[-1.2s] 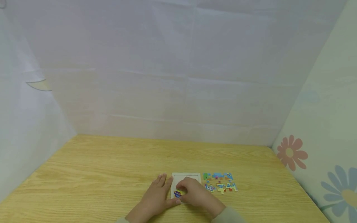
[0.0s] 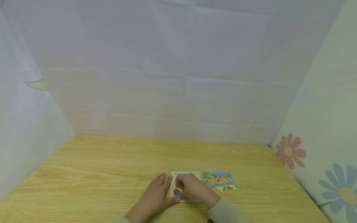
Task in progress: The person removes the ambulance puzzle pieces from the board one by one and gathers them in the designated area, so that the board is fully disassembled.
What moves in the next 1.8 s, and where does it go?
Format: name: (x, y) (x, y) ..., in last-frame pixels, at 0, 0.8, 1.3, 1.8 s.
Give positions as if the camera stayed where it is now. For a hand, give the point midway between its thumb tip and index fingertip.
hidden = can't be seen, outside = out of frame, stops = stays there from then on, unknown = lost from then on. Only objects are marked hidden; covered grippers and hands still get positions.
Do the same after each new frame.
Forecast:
yellow puzzle piece with purple-blue stripe: (177, 192) (179, 191) (181, 188) (186, 185)
right hand: (173, 194) (175, 192) (176, 184) (182, 182)

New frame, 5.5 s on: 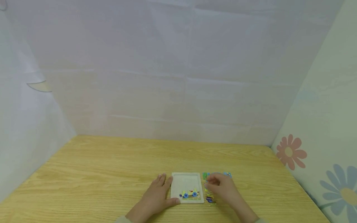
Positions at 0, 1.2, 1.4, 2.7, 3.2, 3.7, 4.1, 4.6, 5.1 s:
yellow puzzle piece with blue wheel and dark tab: (186, 195) (186, 195) (186, 195) (185, 195) (186, 194) (188, 193) (188, 192) (190, 188) (197, 189)
right hand: (200, 184) (180, 194) (179, 195) (180, 197) (181, 195) (184, 191) (185, 189) (186, 185) (192, 183)

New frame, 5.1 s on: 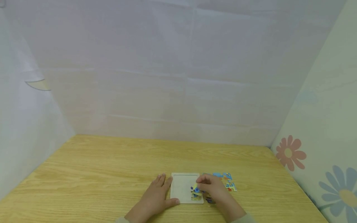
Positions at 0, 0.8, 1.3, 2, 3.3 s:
yellow puzzle piece with blue wheel and dark tab: (197, 190) (213, 193) (219, 198) (221, 199) (223, 200)
right hand: (191, 184) (207, 188) (213, 192) (215, 194) (213, 178)

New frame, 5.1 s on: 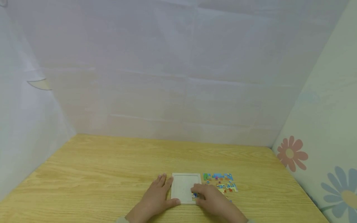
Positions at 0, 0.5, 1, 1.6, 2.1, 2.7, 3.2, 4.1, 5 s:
yellow corner puzzle piece with blue wheel: (195, 195) (195, 196) (195, 196) (196, 195) (196, 195) (198, 194) (206, 193) (228, 193) (236, 199)
right hand: (188, 197) (188, 198) (189, 197) (189, 198) (188, 195) (193, 190) (200, 186) (223, 188) (231, 194)

